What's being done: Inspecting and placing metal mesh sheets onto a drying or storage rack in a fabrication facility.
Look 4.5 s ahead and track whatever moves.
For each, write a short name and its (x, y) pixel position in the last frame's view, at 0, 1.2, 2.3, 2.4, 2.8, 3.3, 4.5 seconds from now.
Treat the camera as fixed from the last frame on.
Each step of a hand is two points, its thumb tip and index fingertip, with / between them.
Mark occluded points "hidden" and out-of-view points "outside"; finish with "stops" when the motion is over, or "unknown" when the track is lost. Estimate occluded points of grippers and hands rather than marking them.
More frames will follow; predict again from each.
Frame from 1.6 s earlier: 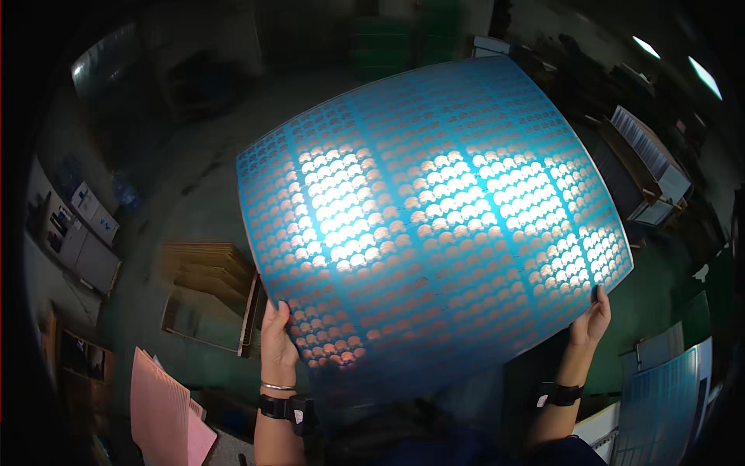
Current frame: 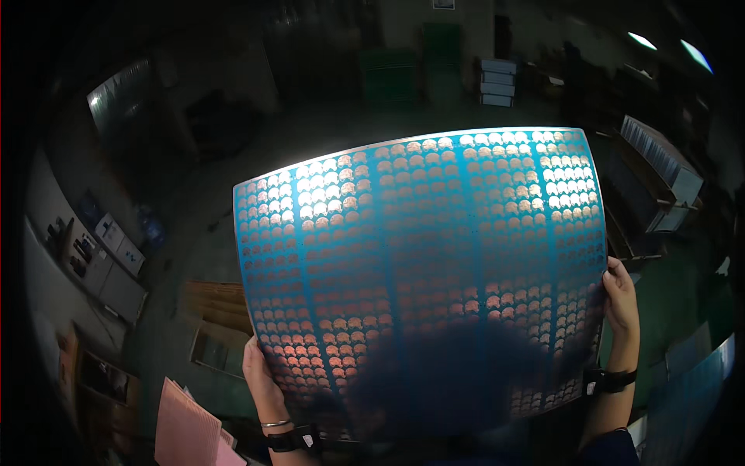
blue copper-patterned metal sheet: (428, 274) (459, 327) (448, 266) (448, 259) (443, 249) (443, 241) (449, 267)
left hand: (251, 341)/(263, 331) (318, 324)/(324, 303) (338, 347)/(322, 318) (333, 344)/(319, 322) (292, 338)/(302, 325) (259, 352)/(263, 339) (271, 349)/(276, 342)
right hand: (608, 270)/(598, 262) (620, 317)/(608, 301) (609, 318)/(596, 310) (609, 322)/(596, 311) (601, 327)/(589, 316) (583, 338)/(579, 313) (583, 332)/(581, 303)

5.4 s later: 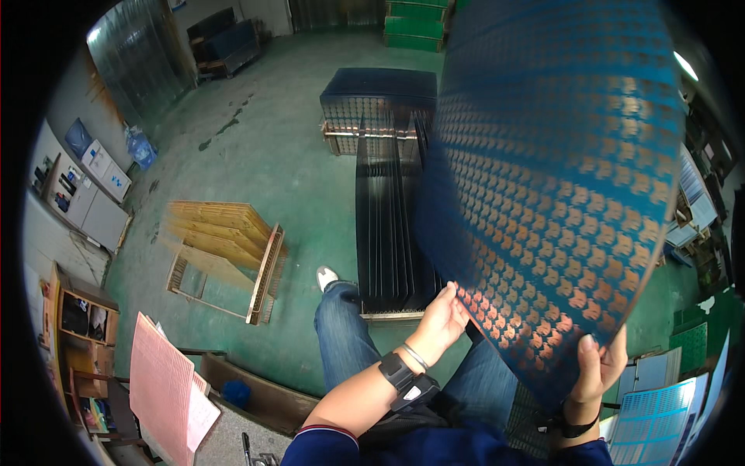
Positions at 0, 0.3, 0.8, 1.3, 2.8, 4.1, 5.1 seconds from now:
blue copper-patterned metal sheet: (536, 198) (478, 207) (460, 221) (456, 219) hidden hidden hidden
blue copper-patterned metal sheet: hidden hidden hidden hidden hidden (535, 224) (509, 206)
left hand: (451, 281)/(460, 283) (447, 310)/(457, 312) (438, 320)/(446, 321) (432, 319)/(444, 323) (401, 265)/(404, 254) (370, 238)/(381, 250) (295, 232)/(309, 239)
right hand: (587, 339)/(603, 301) (532, 315)/(545, 276) (504, 277)/(508, 242) (498, 266)/(503, 232) (416, 260)/(423, 231) (634, 334)/(628, 319) (606, 293)/(593, 281)

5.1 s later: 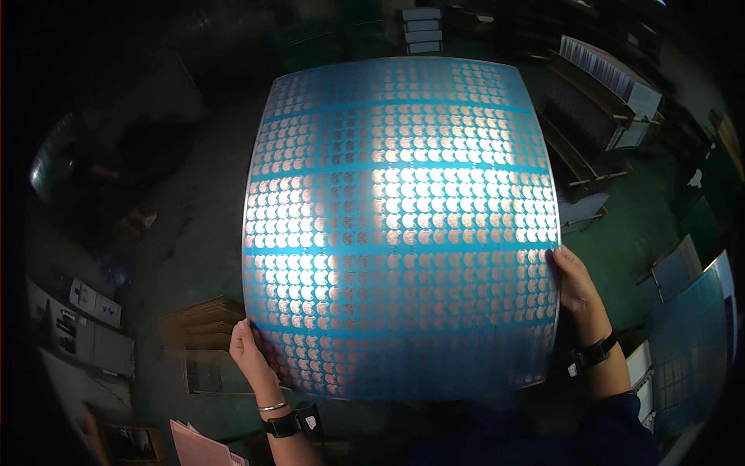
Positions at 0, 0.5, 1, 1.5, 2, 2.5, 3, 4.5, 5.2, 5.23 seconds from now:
blue copper-patterned metal sheet: (398, 221) (369, 180) (390, 226) (363, 231) (372, 227) (382, 282) (408, 298) (378, 230) (430, 200) (418, 205)
left hand: (239, 320)/(254, 320) (266, 323)/(270, 302) (238, 344)/(242, 339) (214, 362)/(224, 355) (187, 343)/(192, 332) (177, 320)/(165, 303) (242, 326)/(262, 310) (268, 333)/(265, 321) (409, 306)/(419, 307) (409, 310)/(420, 312)
right hand: (554, 249)/(536, 243) (501, 258)/(490, 244) (572, 235)/(562, 210) (576, 222)/(553, 220) (614, 174)/(597, 159) (642, 171)/(630, 151) (617, 214)/(601, 188) (590, 247)/(572, 230) (516, 304)/(517, 269) (499, 303)/(497, 269)

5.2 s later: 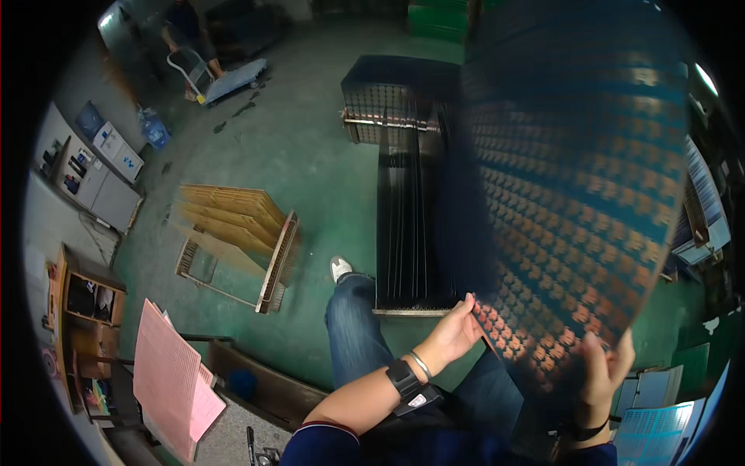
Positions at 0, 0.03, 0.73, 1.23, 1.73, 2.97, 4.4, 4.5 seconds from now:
blue copper-patterned metal sheet: (553, 210) (539, 206) (471, 207) (464, 192) hidden hidden hidden hidden
blue copper-patterned metal sheet: hidden hidden hidden hidden hidden (614, 162) (514, 134) (496, 318)
left hand: (469, 292)/(478, 298) (465, 296)/(475, 302) (446, 317)/(455, 331) (419, 263)/(423, 248) (404, 267)/(412, 246) (437, 231)/(460, 219) (250, 233)/(250, 207) (266, 219)/(282, 188)
right hand: (587, 342)/(599, 313) (577, 335)/(587, 305) (503, 235)/(511, 189) (481, 218)/(487, 178) (428, 243)/(430, 209) (654, 338)/(654, 318) (665, 262)/(663, 248) (676, 286)/(675, 263)

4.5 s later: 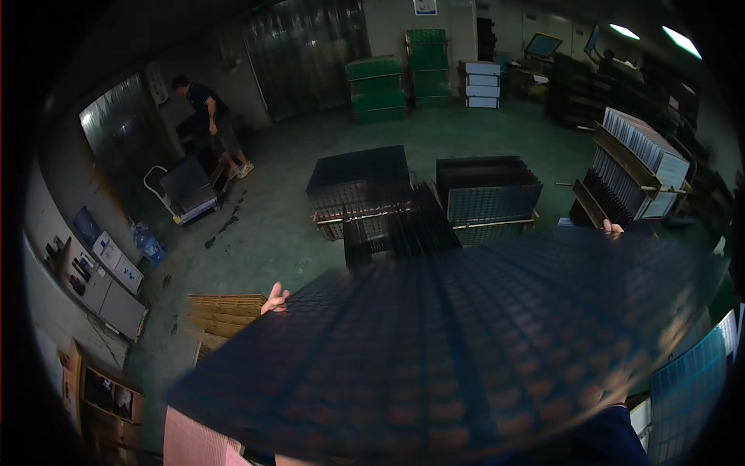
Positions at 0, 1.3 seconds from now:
blue copper-patterned metal sheet: (454, 338) (441, 286)
left hand: (268, 310)/(275, 287) (327, 353)/(316, 332)
right hand: (632, 240)/(620, 223) (608, 314)/(600, 302)

